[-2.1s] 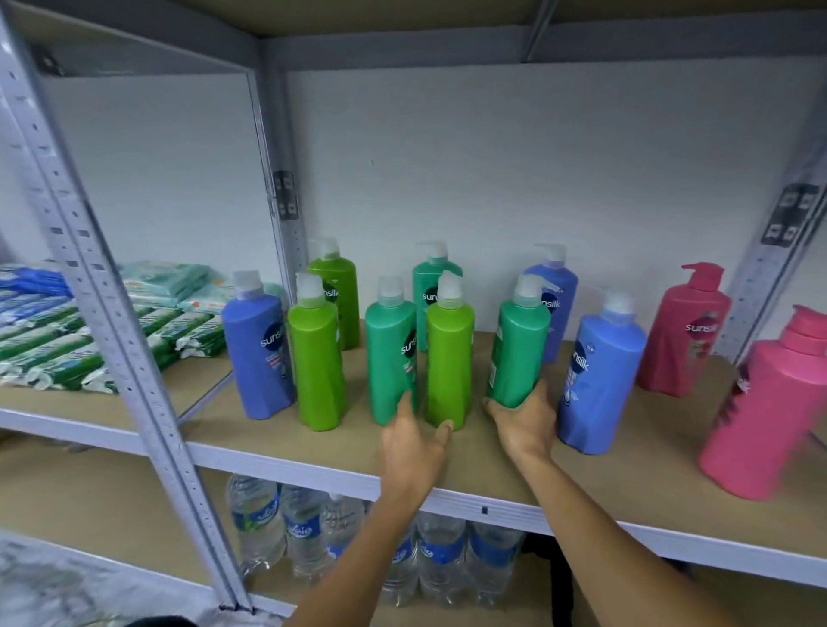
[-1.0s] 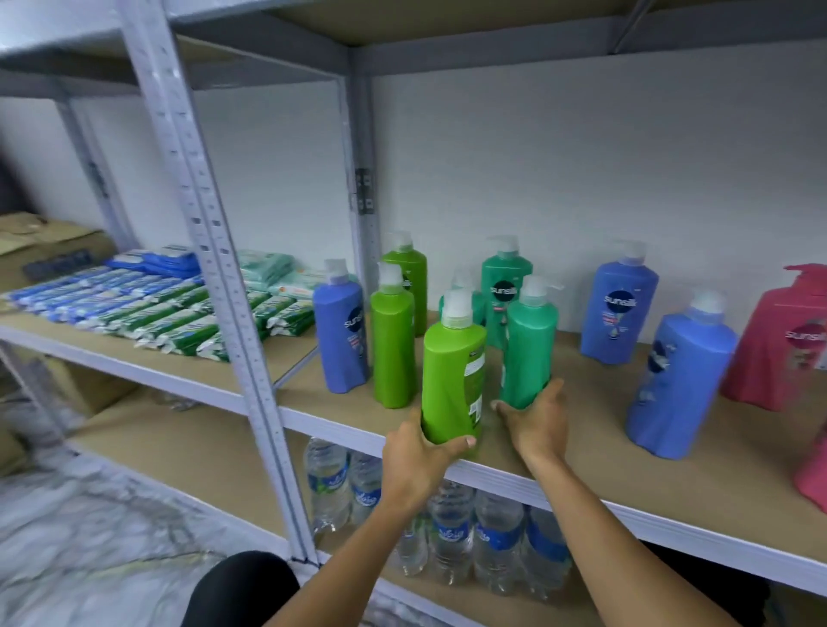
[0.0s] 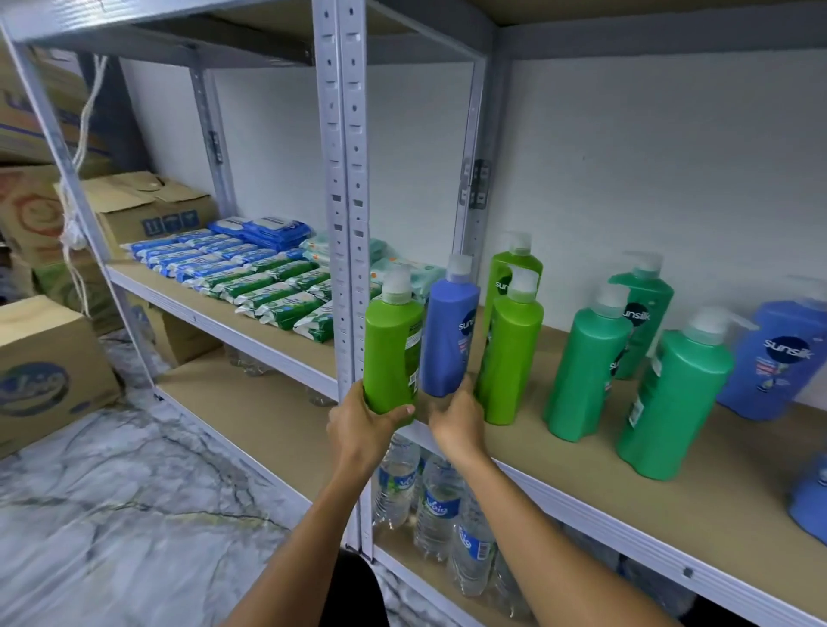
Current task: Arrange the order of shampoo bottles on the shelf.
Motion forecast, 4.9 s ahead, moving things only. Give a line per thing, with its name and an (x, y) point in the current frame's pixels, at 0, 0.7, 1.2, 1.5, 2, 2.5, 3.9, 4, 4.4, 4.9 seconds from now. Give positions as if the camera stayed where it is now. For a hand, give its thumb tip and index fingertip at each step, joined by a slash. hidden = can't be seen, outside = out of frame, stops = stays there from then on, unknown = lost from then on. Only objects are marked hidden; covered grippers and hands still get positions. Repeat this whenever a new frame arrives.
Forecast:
lime green shampoo pump bottle: (393, 348) (381, 350) (425, 339) (447, 328) (442, 339) stops
blue shampoo pump bottle: (448, 331) (445, 326) (508, 388) (598, 418) (771, 456) (776, 430) (749, 427) stops
left hand: (413, 404)/(379, 388) (404, 403)/(370, 384) (441, 394)/(405, 371) (469, 383)/(422, 366) (642, 479)/(644, 456) (722, 508)/(727, 504) outside outside outside outside
right hand: (423, 400)/(457, 370) (412, 373)/(451, 354) (471, 453)/(504, 426) (549, 484)/(589, 460) (695, 507)/(776, 493) (725, 496)/(775, 473) outside outside outside outside

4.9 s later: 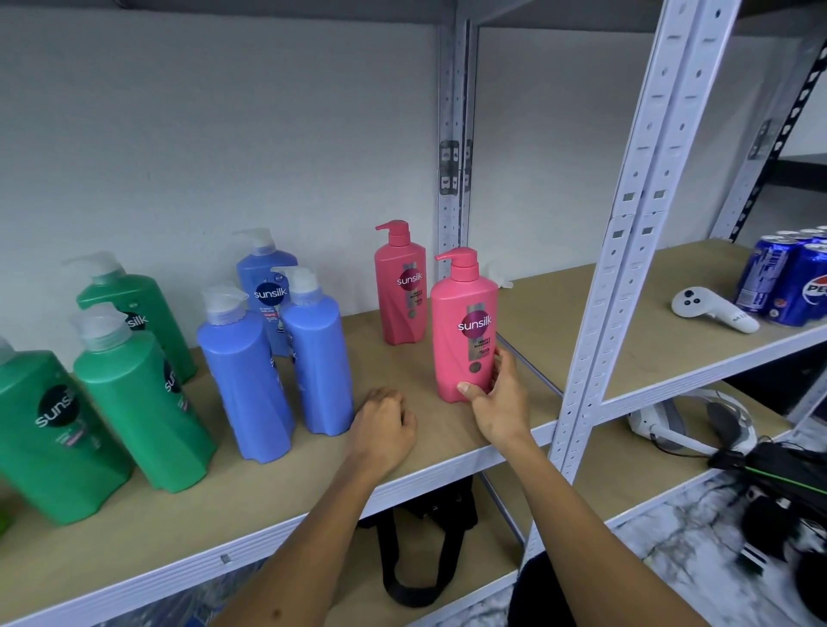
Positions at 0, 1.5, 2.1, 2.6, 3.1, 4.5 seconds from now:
blue shampoo pump bottle: (246, 381) (273, 389) (273, 394) stops
blue shampoo pump bottle: (318, 358) (354, 379) (359, 373) (357, 373) stops
left hand: (404, 406)/(401, 405) (271, 448)/(258, 416) (302, 453)/(253, 417) (285, 456)/(254, 418) (287, 459)/(253, 418) (61, 490)/(19, 485)
right hand: (460, 387)/(488, 351) (355, 450)/(363, 396) (353, 437)/(378, 382) (352, 438)/(380, 383) (349, 443)/(377, 385) (122, 488)/(168, 412)

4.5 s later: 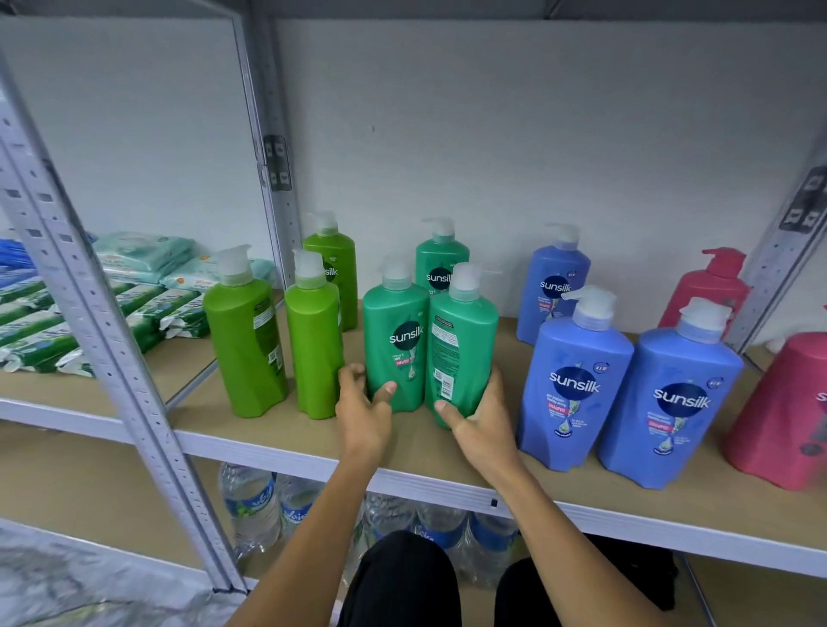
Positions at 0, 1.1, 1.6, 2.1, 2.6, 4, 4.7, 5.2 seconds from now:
teal shampoo pump bottle: (460, 352) (466, 350) (470, 369) stops
lime green shampoo pump bottle: (246, 341) (246, 341) (246, 341) (246, 341) (246, 341) (256, 321) (262, 331) (263, 330)
teal shampoo pump bottle: (394, 344) (396, 338) (387, 362) stops
lime green shampoo pump bottle: (315, 343) (315, 343) (315, 343) (315, 343) (315, 343) (305, 325) (307, 324) (302, 330)
left hand: (390, 387)/(368, 372) (420, 388)/(371, 358) (407, 417)/(361, 376) (410, 420)/(357, 379) (387, 431)/(345, 387) (270, 362)/(211, 337) (267, 378)/(217, 326) (264, 377)/(215, 342)
right hand: (434, 406)/(471, 361) (441, 405)/(482, 382) (446, 429)/(491, 394) (444, 430)/(495, 398) (456, 455)/(514, 414) (297, 376)/(332, 332) (296, 379)/(344, 330) (282, 385)/(334, 343)

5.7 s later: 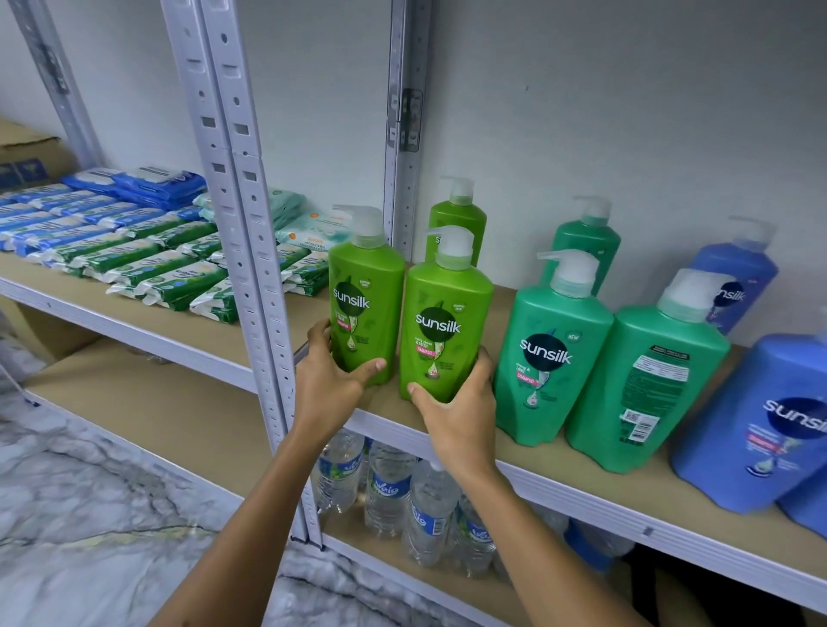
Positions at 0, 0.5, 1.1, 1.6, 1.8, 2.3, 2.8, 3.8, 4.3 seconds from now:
left hand: (385, 361)/(339, 319) (387, 363)/(340, 318) (385, 370)/(332, 321) (433, 413)/(427, 379) (566, 460)/(568, 440) outside outside outside outside
right hand: (409, 385)/(465, 345) (408, 385)/(467, 345) (415, 407)/(456, 371) (529, 486)/(540, 457) (662, 523)/(670, 503) outside outside outside outside

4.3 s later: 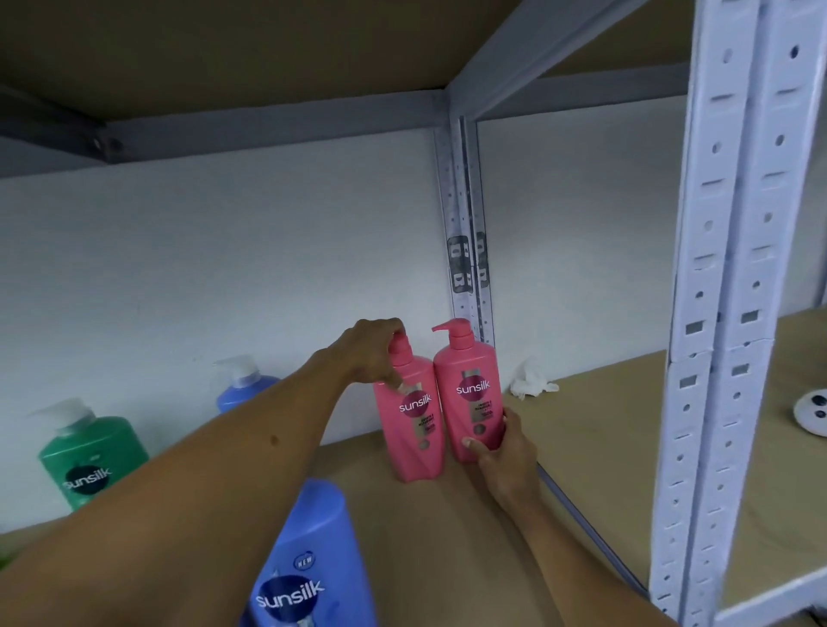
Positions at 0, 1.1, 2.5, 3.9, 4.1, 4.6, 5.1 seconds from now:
blue shampoo pump bottle: outside outside (216, 595) (231, 477) (235, 475) (244, 472) (242, 470)
pink shampoo pump bottle: (469, 394) (466, 399) (430, 397) stops
blue shampoo pump bottle: (308, 569) (308, 569) (333, 563) (310, 464) stops
left hand: (406, 392)/(401, 342) (396, 382)/(389, 315) outside (235, 523)/(193, 503) (245, 519)/(185, 503) (246, 520)/(199, 505) (245, 519)/(195, 501)
right hand: (463, 442)/(487, 414) (464, 461)/(491, 424) outside/(346, 585) (305, 468)/(347, 432) (219, 384)/(230, 361) (165, 399)/(176, 404) (154, 398)/(169, 400)

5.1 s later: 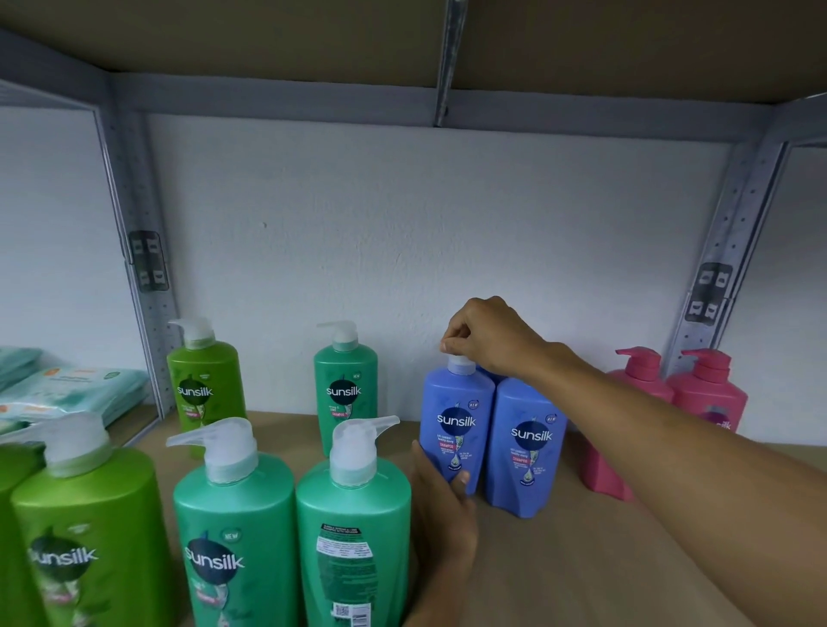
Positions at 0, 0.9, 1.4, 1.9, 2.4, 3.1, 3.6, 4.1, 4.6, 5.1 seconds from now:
blue shampoo pump bottle: (525, 443) (525, 443) (526, 439) (527, 439) (530, 437) (535, 439) (541, 441) (546, 443) (539, 455) (539, 455)
left hand: (461, 472)/(415, 440) (462, 473)/(425, 440) (467, 479)/(421, 459) (483, 500)/(467, 489) (538, 498)/(488, 477) (538, 500)/(489, 481) (535, 496)/(487, 477) (533, 495)/(486, 474) (509, 537)/(508, 514) outside
right hand: (440, 343)/(446, 348) (471, 316)/(472, 311) (524, 500)/(543, 475) (540, 446)/(562, 422) (531, 356)/(519, 354) (528, 351)/(523, 356) (528, 348)/(533, 363) (532, 351)/(527, 361) (580, 545)/(571, 524) (494, 604)/(490, 596)

